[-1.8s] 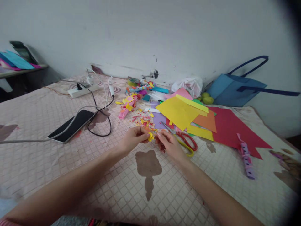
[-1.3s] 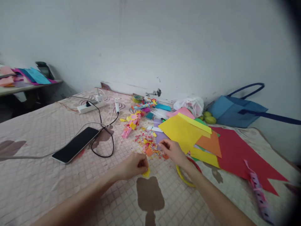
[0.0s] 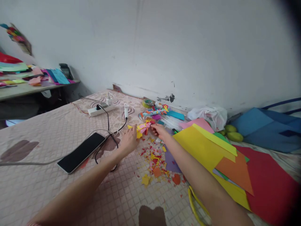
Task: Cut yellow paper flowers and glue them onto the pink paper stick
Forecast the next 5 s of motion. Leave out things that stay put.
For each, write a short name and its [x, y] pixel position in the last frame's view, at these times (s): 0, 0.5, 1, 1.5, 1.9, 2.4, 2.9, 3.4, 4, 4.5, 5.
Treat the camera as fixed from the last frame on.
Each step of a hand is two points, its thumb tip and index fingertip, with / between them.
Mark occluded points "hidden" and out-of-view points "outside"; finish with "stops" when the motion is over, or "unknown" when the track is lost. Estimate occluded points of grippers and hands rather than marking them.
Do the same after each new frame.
pink paper stick with flowers: [141, 129] [133, 135] [126, 143] [123, 150] [119, 152] stops
white hot glue gun: [126, 110] [126, 110] [126, 110] [126, 110] [126, 110] [126, 110] [126, 110] [126, 110] [126, 110] [126, 110] [134, 102]
small yellow paper flower: [146, 180] [146, 180] [146, 180] [146, 180] [146, 178] [142, 170] [140, 161] [138, 157] [139, 159] [137, 165] [133, 161]
left hand: [137, 138]/[137, 125] [126, 143]/[127, 129] [118, 153]/[122, 138] [118, 157]/[124, 147] [138, 175]/[141, 169] [139, 170]/[140, 171] [138, 164]/[137, 166] [138, 158]/[136, 160] [141, 160]/[136, 162] [132, 169]/[133, 169] [131, 162]/[130, 166]
right hand: [150, 124]/[150, 125] [149, 134]/[149, 133] [142, 158]/[144, 157] [150, 170]/[151, 171] [151, 176]/[149, 178] [146, 168]/[144, 169] [141, 160]/[138, 156] [143, 146]/[144, 150] [142, 153]/[144, 158] [125, 115]/[127, 112] [131, 103]/[129, 107]

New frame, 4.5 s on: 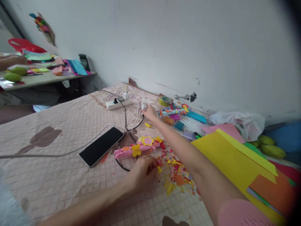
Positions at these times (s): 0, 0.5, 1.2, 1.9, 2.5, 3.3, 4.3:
white hot glue gun: [144, 105] [155, 98] [207, 164] [207, 172] [204, 171] [193, 175] [189, 173]
small yellow paper flower: [159, 169] [161, 167] [168, 170] [167, 161] [167, 161] [163, 172] [163, 172]
left hand: [154, 172]/[156, 173] [159, 168]/[158, 172] [163, 168]/[164, 172] [164, 161]/[166, 164] [167, 161]/[164, 163] [162, 172]/[160, 173] [163, 173]/[160, 174]
right hand: [143, 111]/[145, 108] [152, 99]/[149, 103] [202, 172]/[205, 180] [202, 183]/[203, 191] [199, 183]/[200, 189] [191, 187]/[193, 195] [187, 185]/[192, 196]

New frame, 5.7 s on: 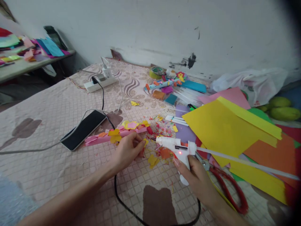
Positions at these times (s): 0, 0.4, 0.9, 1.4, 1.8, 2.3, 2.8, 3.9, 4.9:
white hot glue gun: [179, 149] [181, 150] [183, 153] stops
small yellow paper flower: [146, 143] [145, 142] [148, 140] [148, 137] [145, 136] [146, 137] [146, 138] [145, 137] [145, 137]
left hand: [147, 142]/[142, 145] [146, 144]/[142, 147] [149, 142]/[144, 146] [150, 139]/[145, 142] [149, 137]/[143, 141] [150, 138]/[143, 142] [150, 141]/[144, 137] [147, 141]/[145, 140] [144, 140]/[145, 137]
right hand: [176, 159]/[180, 170] [179, 160]/[182, 171] [181, 163]/[183, 174] [182, 161]/[184, 172] [182, 161]/[184, 172] [182, 162]/[185, 174] [181, 162]/[185, 174] stops

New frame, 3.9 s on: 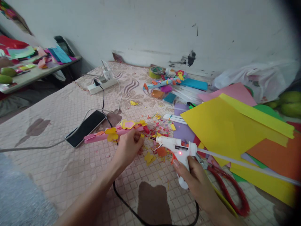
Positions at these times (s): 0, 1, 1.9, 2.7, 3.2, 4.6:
white hot glue gun: [179, 150] [178, 150] [178, 152] [183, 156] [178, 170] [176, 172]
small yellow paper flower: [142, 136] [142, 135] [139, 141] stops
small yellow paper flower: [149, 158] [149, 158] [149, 158] [147, 155] [139, 156] [137, 159]
left hand: [144, 139]/[142, 139] [141, 138]/[142, 135] [140, 150]/[140, 147] [141, 156]/[141, 157] [131, 160]/[136, 160] [130, 161]/[133, 161]
right hand: [175, 161]/[177, 170] [175, 161]/[178, 172] [175, 162]/[177, 173] [180, 167]/[181, 175] [178, 180]/[190, 197] [178, 186]/[191, 201]

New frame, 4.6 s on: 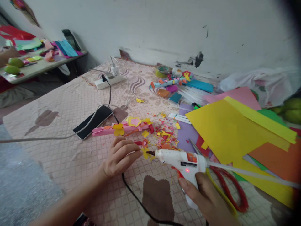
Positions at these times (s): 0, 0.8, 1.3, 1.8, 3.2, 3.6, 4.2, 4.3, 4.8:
white hot glue gun: [185, 165] [189, 164] [189, 164] [192, 159] hidden [132, 92] stops
small yellow paper flower: [145, 153] [145, 134] [147, 131] [146, 131] [96, 129] [127, 141] [124, 181] [127, 188] [122, 168]
left hand: [138, 154]/[142, 154] [140, 137]/[139, 138] [144, 133]/[143, 134] [145, 134]/[140, 135] [95, 133]/[93, 134] [125, 143]/[122, 144] [122, 181]/[118, 181] [125, 190]/[121, 189] [120, 169]/[118, 170]
right hand: [183, 180]/[195, 194] [186, 175]/[197, 191] [186, 176]/[199, 193] [188, 170]/[194, 184] unknown

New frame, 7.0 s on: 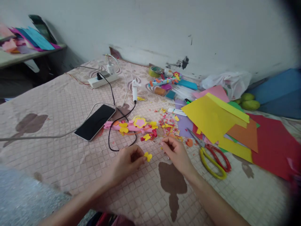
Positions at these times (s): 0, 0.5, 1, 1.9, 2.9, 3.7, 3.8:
small yellow paper flower: [148, 156] [147, 156] [143, 134] hidden hidden hidden hidden
left hand: [146, 158]/[143, 161] [144, 156]/[142, 159] [141, 137]/[141, 139] [145, 133]/[144, 137] stops
right hand: [162, 142]/[162, 147] [159, 149]/[159, 152] [154, 145]/[152, 146] [153, 145]/[150, 145] [151, 146]/[148, 144] stops

